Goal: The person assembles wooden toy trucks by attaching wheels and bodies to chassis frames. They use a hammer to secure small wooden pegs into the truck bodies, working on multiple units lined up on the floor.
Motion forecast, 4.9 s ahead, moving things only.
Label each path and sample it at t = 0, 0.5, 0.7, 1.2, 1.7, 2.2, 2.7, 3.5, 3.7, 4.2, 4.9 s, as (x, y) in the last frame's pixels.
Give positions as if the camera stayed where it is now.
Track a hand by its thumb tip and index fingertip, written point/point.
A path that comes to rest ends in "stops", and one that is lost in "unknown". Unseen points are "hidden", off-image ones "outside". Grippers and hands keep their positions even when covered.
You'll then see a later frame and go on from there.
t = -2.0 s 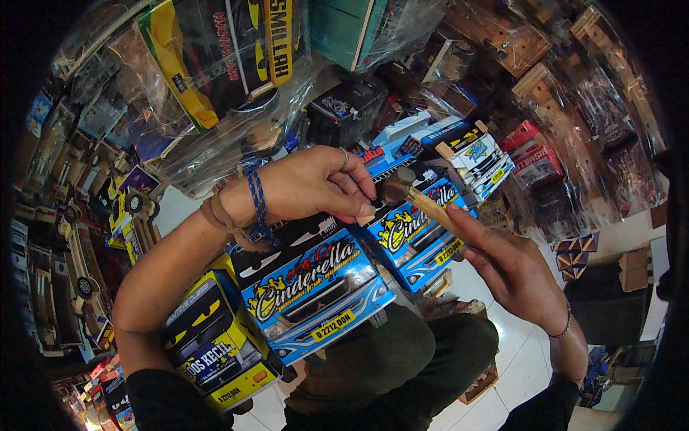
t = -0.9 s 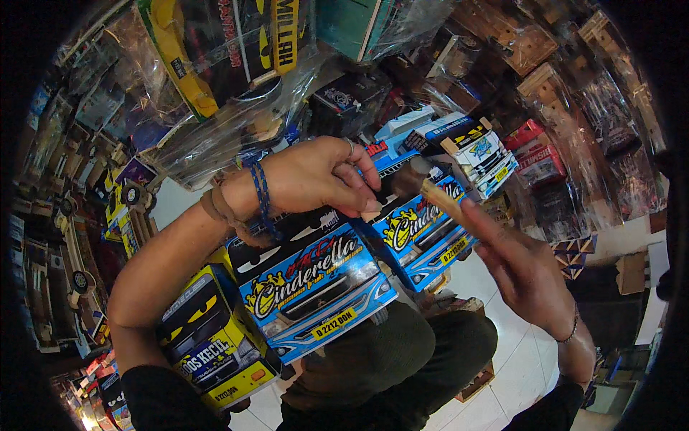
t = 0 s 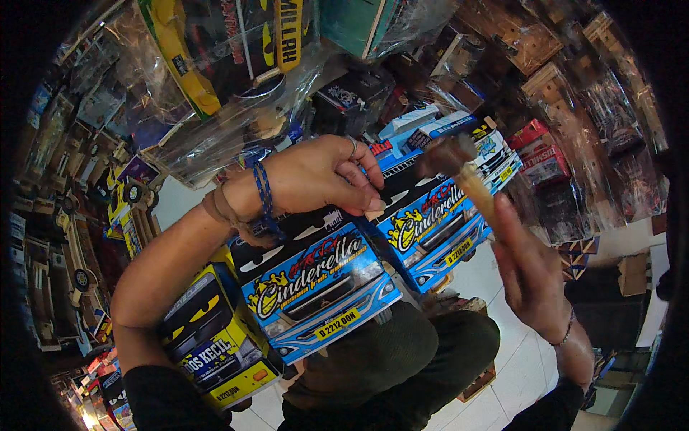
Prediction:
wooden-handled hammer: (475, 190) (458, 199) (439, 219) (481, 212) (478, 196) (572, 314) (491, 362) (478, 365) (478, 364) (478, 364) (484, 356)
left hand: (379, 207)/(378, 189) (381, 211)/(379, 190) (379, 209)/(378, 191) (380, 210)/(378, 191) (375, 210)/(377, 195) (338, 203)/(344, 183) (498, 245)/(500, 229) (449, 339)/(447, 339) (446, 346)/(444, 343) (446, 343)/(448, 343) (485, 320)/(482, 318)
right hand: (496, 255)/(485, 203) (500, 260)/(480, 210) (500, 263)/(477, 217) (498, 263)/(487, 216) (487, 258)/(492, 201) (596, 288)/(584, 273) (496, 353)/(497, 353) (478, 357)/(485, 352) (478, 357)/(483, 352) (479, 356)/(483, 352) (488, 345)/(486, 343)

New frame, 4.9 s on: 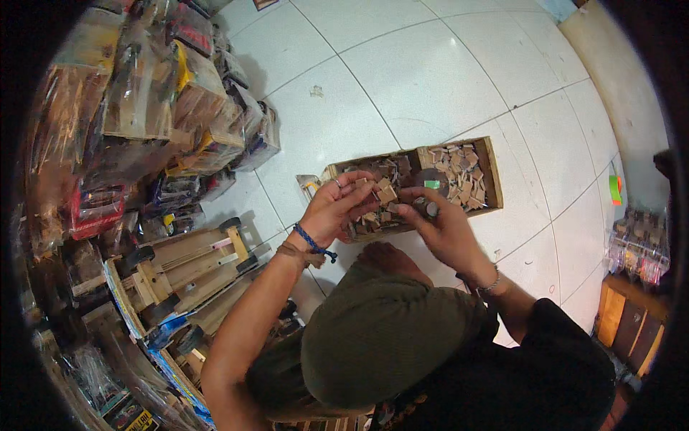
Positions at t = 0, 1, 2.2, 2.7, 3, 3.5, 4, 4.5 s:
wooden-handled hammer: (426, 209) (351, 151) (220, 206) (214, 218) (216, 221) (219, 232) (224, 238) (206, 227)
small flat wooden piece: (385, 193) hidden (151, 323) (149, 326) (154, 323) stops
left hand: (366, 188)/(370, 179) (268, 190)/(291, 156) (144, 327)/(149, 317) (143, 330)/(142, 315) (152, 329)/(149, 314) (156, 337)/(150, 319) stops
right hand: (405, 205)/(409, 191) (303, 150)/(308, 156) (236, 239)/(233, 211) (232, 250)/(229, 223) (232, 254)/(231, 226) (234, 263)/(233, 235) (241, 264)/(242, 243) (229, 257)/(229, 233)

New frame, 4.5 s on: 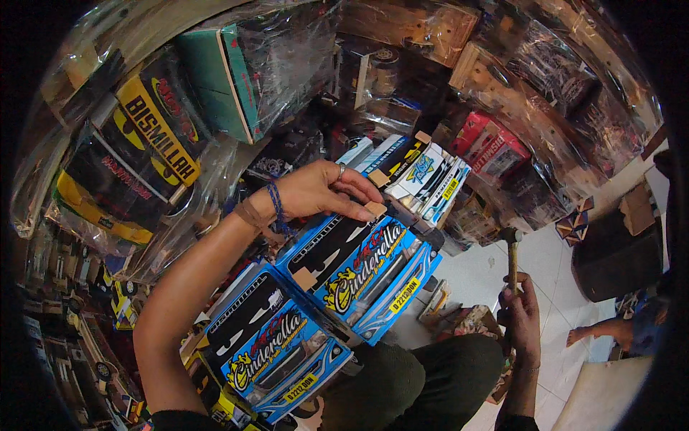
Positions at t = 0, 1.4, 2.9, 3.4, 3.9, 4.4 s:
wooden-handled hammer: (512, 267) (410, 225) (567, 215) (530, 329) (509, 348) (515, 318)
left hand: (369, 219)/(378, 201) (367, 218)/(382, 200) (354, 222)/(371, 196) (382, 207)/(376, 184) (462, 334)/(466, 331) (509, 308)/(507, 293)
right hand: (506, 289)/(508, 281) (465, 258)/(439, 216) (550, 255)/(543, 212) (524, 327)/(523, 330) (498, 351)/(509, 344) (512, 326)/(502, 320)

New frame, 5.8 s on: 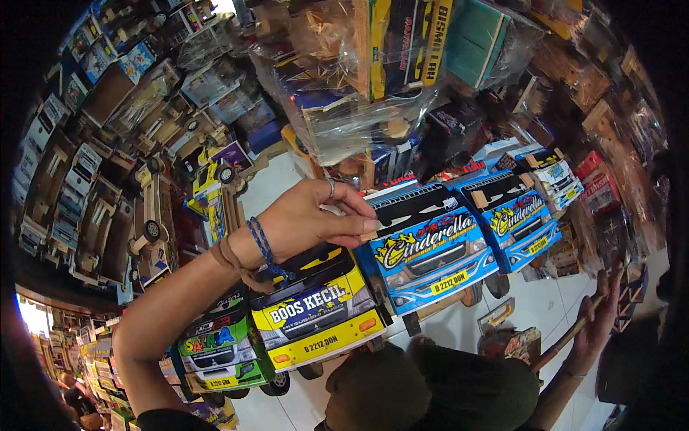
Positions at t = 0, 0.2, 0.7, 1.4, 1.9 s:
wooden-handled hammer: (573, 330) (577, 310) (581, 220) (480, 214) (474, 226)
right hand: (619, 279)/(616, 259) (602, 281)/(603, 254) (570, 250)/(575, 210) (508, 243)/(491, 206) (507, 254)/(495, 214)

